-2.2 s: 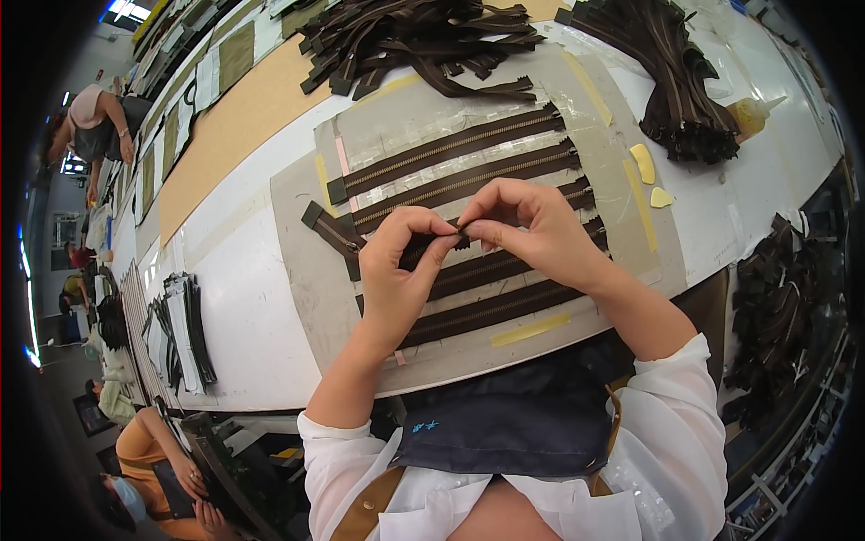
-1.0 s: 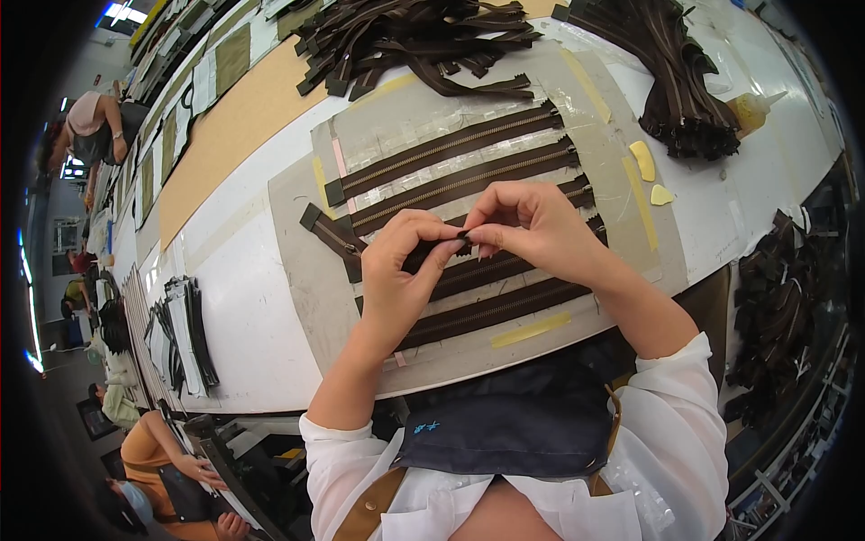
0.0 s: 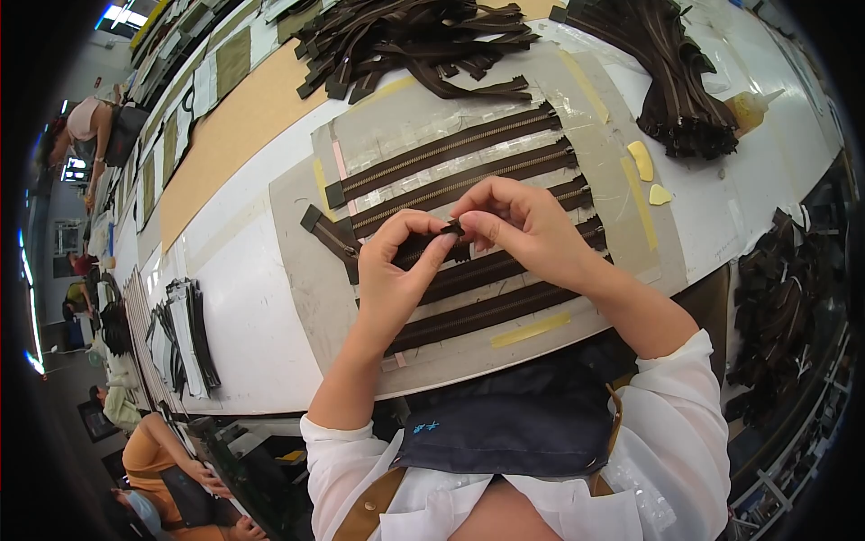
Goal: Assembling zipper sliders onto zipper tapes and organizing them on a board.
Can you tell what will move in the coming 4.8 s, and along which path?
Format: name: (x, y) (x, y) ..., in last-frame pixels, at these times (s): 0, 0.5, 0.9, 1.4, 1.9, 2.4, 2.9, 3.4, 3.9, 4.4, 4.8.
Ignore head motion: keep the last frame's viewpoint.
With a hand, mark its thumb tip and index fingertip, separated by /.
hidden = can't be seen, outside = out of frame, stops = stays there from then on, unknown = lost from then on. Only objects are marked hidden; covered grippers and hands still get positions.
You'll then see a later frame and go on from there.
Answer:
left hand: (449, 240)/(441, 234) (450, 241)/(439, 234) (450, 240)/(440, 233) (435, 228)/(429, 226) (448, 237)/(446, 235) (449, 242)/(445, 233) (453, 243)/(442, 235) (429, 229)/(420, 226) (432, 226)/(426, 224) (457, 241)/(448, 233) (458, 242)/(448, 231)
right hand: (468, 227)/(458, 220) (468, 233)/(467, 227) (469, 236)/(468, 231) (469, 222)/(461, 221) (468, 233)/(471, 232) (468, 229)/(468, 228) (466, 230)/(466, 232) (467, 228)/(464, 228) (467, 243)/(468, 240) (470, 235)/(472, 230) (469, 232)/(470, 228)

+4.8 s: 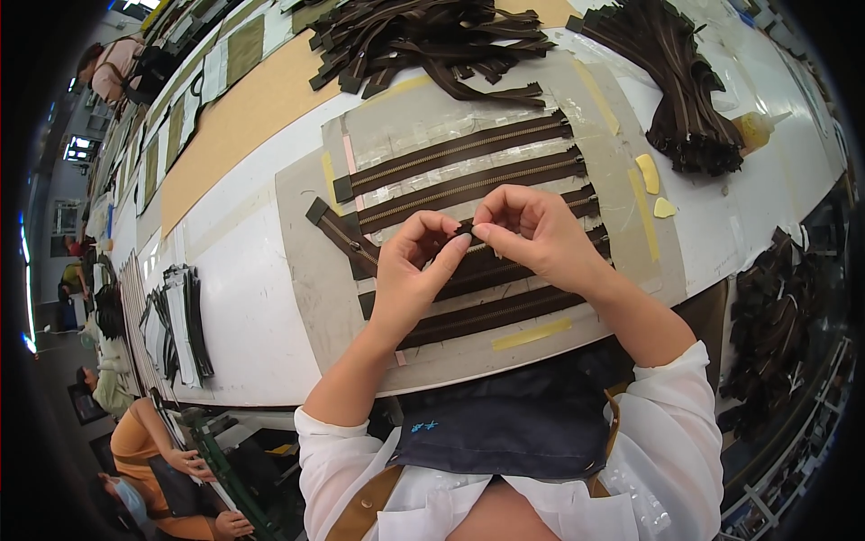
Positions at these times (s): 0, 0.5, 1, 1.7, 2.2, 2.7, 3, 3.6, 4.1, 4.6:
left hand: (466, 243)/(457, 231) (461, 241)/(455, 231) (464, 242)/(457, 234) (466, 251)/(456, 242) (455, 235)/(448, 229) (462, 238)/(456, 231) (461, 238)/(453, 231) (457, 238)/(452, 229) (435, 220)/(434, 210) (452, 233)/(447, 225)

